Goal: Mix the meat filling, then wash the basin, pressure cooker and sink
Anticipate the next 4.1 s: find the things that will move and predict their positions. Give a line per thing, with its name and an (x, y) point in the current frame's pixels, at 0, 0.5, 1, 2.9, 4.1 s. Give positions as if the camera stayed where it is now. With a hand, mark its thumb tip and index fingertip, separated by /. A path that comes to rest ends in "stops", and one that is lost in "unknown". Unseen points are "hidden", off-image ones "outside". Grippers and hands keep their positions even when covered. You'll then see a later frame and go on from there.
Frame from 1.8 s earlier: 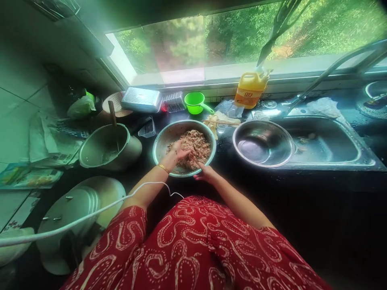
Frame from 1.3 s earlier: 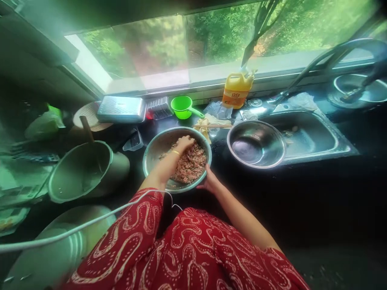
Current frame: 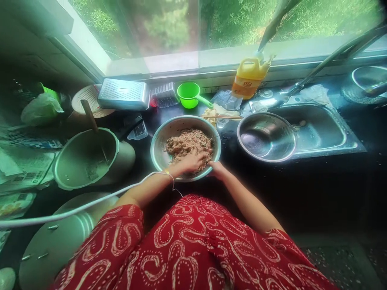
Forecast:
wide steel basin: (186, 147) (185, 148) (181, 153) (295, 93) (297, 97)
minced meat filling: (189, 148) (189, 150) (186, 154) (295, 101) (264, 131)
left hand: (200, 159)/(201, 153) (188, 154)/(193, 151) (173, 145)/(172, 144) (256, 91)/(246, 88) (262, 109)/(259, 108)
right hand: (205, 164)/(203, 162) (210, 155)/(207, 159) (205, 167)/(205, 164) (354, 92)/(345, 97) (353, 101)/(346, 95)

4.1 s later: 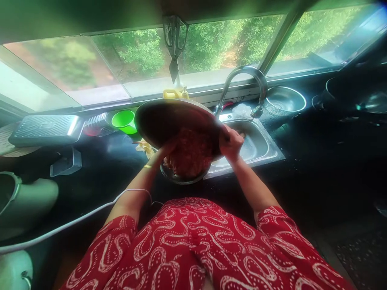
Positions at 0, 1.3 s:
wide steel basin: (180, 130) (177, 108)
left hand: (179, 136)/(182, 133) (190, 161)/(191, 158)
right hand: (222, 131)/(218, 126) (229, 125)/(226, 117)

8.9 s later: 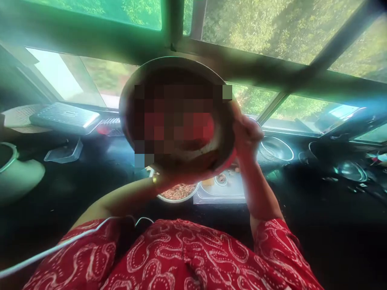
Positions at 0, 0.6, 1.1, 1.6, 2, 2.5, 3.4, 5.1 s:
wide steel basin: (178, 118) (179, 137) (177, 142) (192, 145) (190, 148) (175, 146) (188, 142) (197, 131)
left hand: (207, 169)/(217, 158) (196, 168)/(206, 160) (203, 138)/(203, 118) (188, 167)/(195, 157) (187, 162)/(193, 147) (197, 175)/(208, 163) (181, 166)/(187, 158) unknown
right hand: (233, 122)/(225, 122) (223, 132)/(218, 126) (223, 135)/(216, 128) (231, 136)/(226, 130) (229, 140)/(224, 132) (216, 139)/(212, 132) (223, 150)/(225, 146) (218, 162)/(228, 156)

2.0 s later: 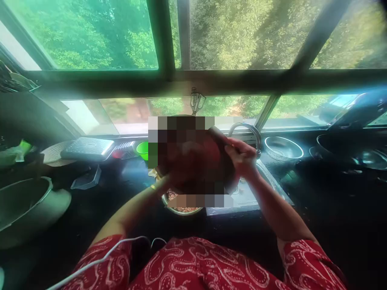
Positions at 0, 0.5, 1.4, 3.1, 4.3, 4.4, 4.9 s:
wide steel basin: (193, 160) (180, 160) (191, 155) (198, 144) (216, 177) (226, 183) (259, 224)
left hand: (194, 172)/(198, 158) (204, 184)/(213, 171) (190, 178)/(195, 169) unknown
right hand: (225, 147)/(221, 141) (213, 148)/(210, 143) (221, 157)/(223, 153) (218, 168)/(228, 161) (246, 201)/(253, 198) (260, 216)/(268, 214) (307, 284)/(310, 281)

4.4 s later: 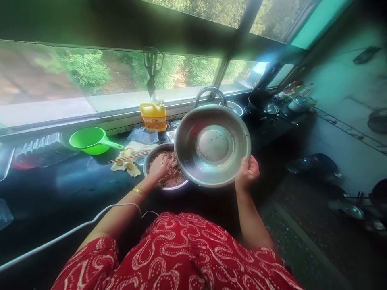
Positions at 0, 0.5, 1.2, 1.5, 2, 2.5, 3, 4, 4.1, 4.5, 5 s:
wide steel basin: (212, 146) (232, 167) (233, 164) (240, 157) (247, 147) (239, 141) (246, 144) (256, 131) (257, 131) (263, 131) (256, 139)
left hand: (171, 163)/(169, 158) (172, 166)/(174, 159) (175, 164)/(172, 161) (217, 148)/(219, 142) (223, 162)/(222, 153) (238, 157)/(241, 153) (228, 141)/(229, 133) (225, 143)/(221, 154) (227, 145)/(223, 156) (227, 156)/(222, 162) (181, 166)/(174, 160)
right hand: (245, 159)/(245, 156) (261, 183)/(261, 182) (244, 184)/(244, 184) (255, 177)/(254, 176) (263, 171)/(259, 170) (251, 167)/(246, 167) (260, 170)/(259, 173) (260, 162)/(257, 166) (260, 163)/(257, 166) (263, 163)/(258, 164) (255, 166)/(254, 166)

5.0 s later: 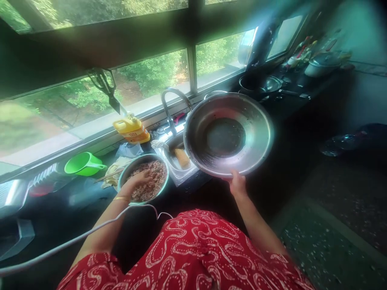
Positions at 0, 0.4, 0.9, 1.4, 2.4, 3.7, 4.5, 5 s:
wide steel basin: (228, 135) (183, 135) (183, 142) (183, 149) (195, 135) (160, 130) (213, 148) (221, 156)
left hand: (155, 177)/(152, 170) (158, 177)/(155, 161) (147, 181)/(146, 174) (167, 158)/(169, 148) (197, 159)/(194, 147) (156, 179)/(166, 179) (163, 164)/(163, 165) (159, 179)/(163, 174)
right hand: (229, 169)/(229, 169) (191, 167)/(192, 168) unknown

